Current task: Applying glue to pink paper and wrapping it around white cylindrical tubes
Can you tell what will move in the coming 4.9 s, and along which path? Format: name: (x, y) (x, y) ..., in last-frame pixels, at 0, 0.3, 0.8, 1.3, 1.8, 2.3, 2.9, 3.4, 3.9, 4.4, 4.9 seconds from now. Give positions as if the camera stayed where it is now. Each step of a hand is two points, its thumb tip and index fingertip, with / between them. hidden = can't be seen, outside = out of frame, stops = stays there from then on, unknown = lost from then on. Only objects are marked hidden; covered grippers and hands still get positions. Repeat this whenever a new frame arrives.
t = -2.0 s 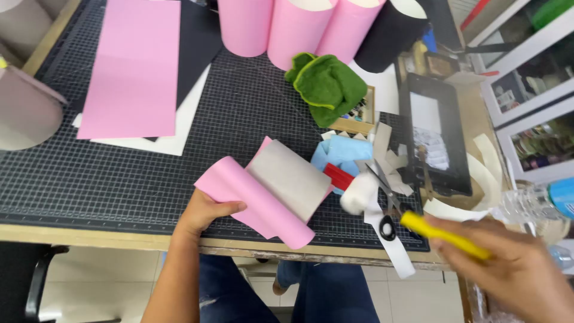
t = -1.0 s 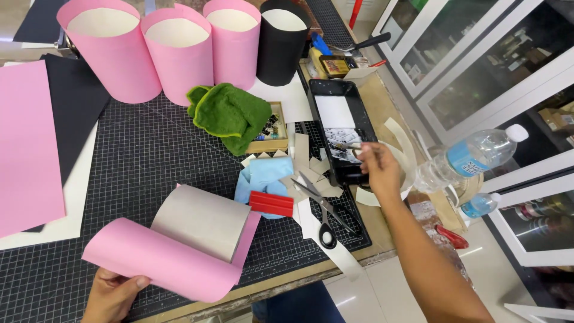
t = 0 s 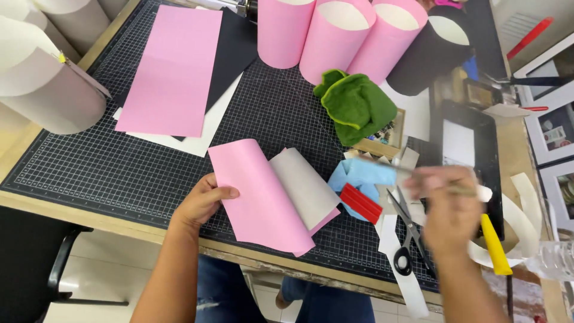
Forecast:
pink paper wrapped on cardboard tube: (272, 196) (267, 194) (258, 195) (253, 202) (263, 207) (279, 196) (262, 195) (246, 185) (253, 178) (250, 178) (258, 180)
wooden glue brush: (417, 176) (329, 201) (339, 197) (337, 202) (321, 214) (317, 235) (304, 221) (351, 200) (490, 169) (479, 168) (459, 165)
left hand: (237, 194)/(239, 187) (239, 188)/(240, 187) (233, 178)/(235, 176) (211, 209)/(170, 175) outside/(203, 233) (324, 259)/(293, 191) (274, 205)/(268, 185) (235, 221)/(244, 210) (272, 234)/(245, 213) (269, 235)/(240, 213) (272, 237)/(246, 219)
right hand: (433, 177)/(425, 176) (341, 208)/(332, 206) (357, 205)/(347, 200) (351, 210)/(343, 207) (323, 228)/(323, 222) (308, 233)/(311, 223) (300, 241)/(302, 229) (369, 206)/(360, 203) (505, 153)/(490, 168) (494, 157)/(488, 163) (496, 164)/(486, 169)

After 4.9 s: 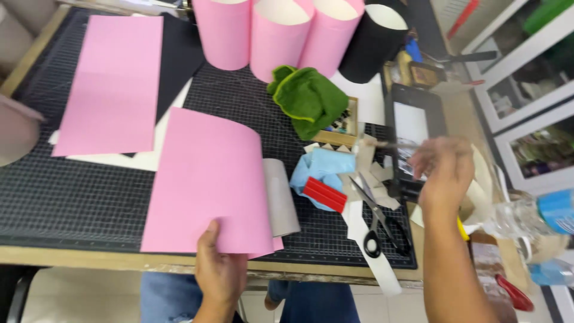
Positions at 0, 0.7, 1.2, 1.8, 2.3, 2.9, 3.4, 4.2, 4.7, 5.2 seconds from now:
pink paper wrapped on cardboard tube: (220, 186) (219, 187) (218, 186) (218, 185) (218, 187) (198, 178) (212, 180) stops
wooden glue brush: (408, 146) (301, 184) (304, 202) (316, 199) (309, 149) (317, 170) (297, 165) (291, 223) (304, 235) (301, 180)
left hand: (242, 241)/(211, 227) (207, 223)/(219, 208) (201, 223)/(209, 213) (194, 218)/(208, 204) (187, 218)/(202, 202) (179, 216)/(192, 203) (184, 209)/(203, 188) (179, 204)/(198, 184) (178, 204)/(196, 182) (176, 201)/(201, 180)
right hand: (439, 141)/(432, 147) (313, 190)/(306, 194) (316, 210)/(305, 211) (339, 185)/(331, 195) (325, 141)/(315, 147) (336, 172)/(327, 175) (311, 164)/(302, 168) (299, 233)/(296, 237) (322, 236)/(313, 242) (315, 180)/(303, 185)

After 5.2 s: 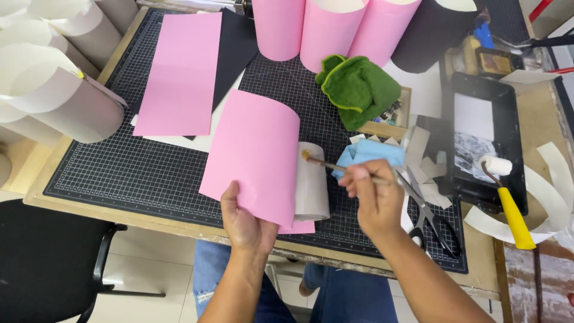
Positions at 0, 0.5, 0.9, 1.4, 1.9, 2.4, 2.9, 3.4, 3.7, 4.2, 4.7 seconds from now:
pink paper wrapped on cardboard tube: (263, 163) (262, 166) (261, 167) (264, 167) (262, 167) (261, 167) (265, 167) (271, 167) (268, 168) (267, 169) (275, 171)
wooden glue brush: (346, 170) (345, 181) (349, 192) (342, 159) (331, 133) (342, 123) (342, 150) (340, 194) (334, 139) (358, 134) (369, 166)
left hand: (230, 181)/(251, 165) (227, 183)/(250, 167) (224, 185)/(245, 168) (233, 187)/(247, 169) (228, 188)/(240, 169) (225, 188)/(241, 170) (228, 187)/(242, 170) (230, 186)/(247, 170) (230, 185)/(245, 167) (228, 185)/(245, 170) (236, 189)/(251, 171)
right hand: (361, 170)/(348, 175) (364, 184)/(351, 196) (363, 187)/(351, 199) (355, 166)/(345, 162) (347, 117)/(340, 126) (359, 115)/(351, 121) (360, 148)/(349, 153) (354, 183)/(349, 194) (348, 122)/(343, 132) (378, 125)/(368, 133) (385, 164)/(376, 168)

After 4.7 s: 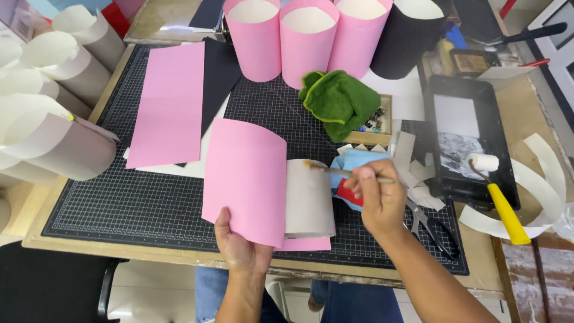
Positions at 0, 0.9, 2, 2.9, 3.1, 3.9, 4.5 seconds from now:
pink paper wrapped on cardboard tube: (262, 187) (252, 205) (273, 182) (262, 175) (264, 176) (264, 185) (261, 188)
wooden glue brush: (350, 173) (446, 188) stops
light blue cloth: (357, 168) (357, 168) (357, 154) (262, 242) (264, 231) (261, 198) (259, 204)
left hand: (224, 209)/(239, 190) (224, 260)/(236, 217) (269, 239)/(265, 239) (287, 237)/(287, 222) (291, 241)/(291, 232) (290, 234)/(289, 230) (288, 239)/(287, 230)
right hand: (364, 171)/(357, 174) (421, 205)/(443, 174) (388, 143)/(385, 142) (284, 254)/(271, 216) (280, 230)/(281, 209) (292, 211)/(280, 197) (283, 215)/(267, 200)

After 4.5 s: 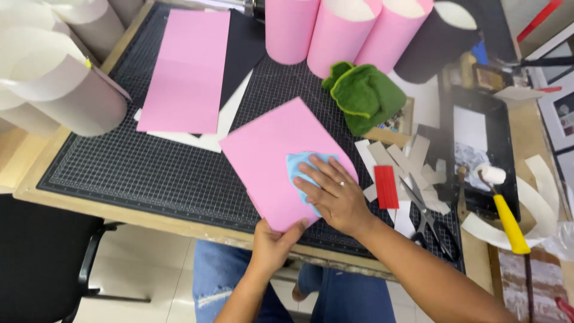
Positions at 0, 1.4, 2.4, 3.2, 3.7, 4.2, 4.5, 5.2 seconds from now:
pink paper wrapped on cardboard tube: (289, 166) (302, 189) (304, 187) (291, 187) stops
light blue cloth: (309, 175) (309, 159) (349, 128) (316, 118) stops
red plastic squeegee: (387, 187) (387, 187) (387, 187) (393, 168) (302, 213) (311, 196) (306, 198) (278, 212)
left hand: (307, 219)/(306, 211) (309, 227)/(298, 241) (306, 231)/(306, 228) (305, 220)/(304, 208) (310, 225)/(312, 217) (306, 225)/(298, 215) (299, 222)/(291, 213) (299, 224)/(292, 209)
right hand: (310, 194)/(297, 178) (298, 179)/(287, 165) (361, 129)/(357, 121) (385, 173)/(394, 157) (320, 212)/(317, 189) (330, 197)/(314, 188) (321, 192)/(305, 186) (303, 207)/(285, 201)

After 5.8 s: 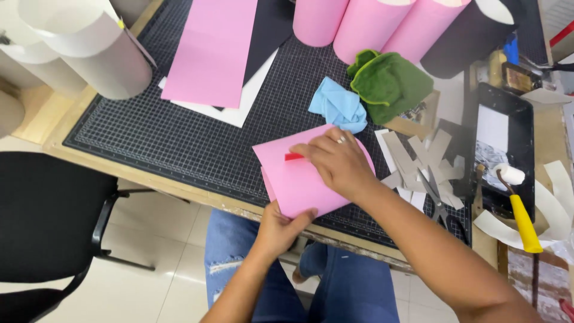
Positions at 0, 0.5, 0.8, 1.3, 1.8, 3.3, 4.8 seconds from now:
pink paper wrapped on cardboard tube: (310, 170) (307, 163) (306, 164) (312, 161) (307, 161) (313, 154) (312, 157)
red plastic squeegee: (297, 156) (349, 163) (362, 148) (333, 176) (365, 140) (331, 175) (375, 133)
left hand: (313, 214)/(308, 201) (325, 203)/(316, 188) (327, 205)/(320, 189) (324, 200)/(322, 200) (328, 199)/(325, 187) (331, 201)/(328, 188) (324, 194)/(314, 176)
right hand: (310, 154)/(297, 149) (348, 172)/(354, 150) (355, 160)/(360, 142) (345, 182)/(342, 165) (360, 157)/(363, 139) (338, 179)/(341, 162) (373, 143)/(375, 126)

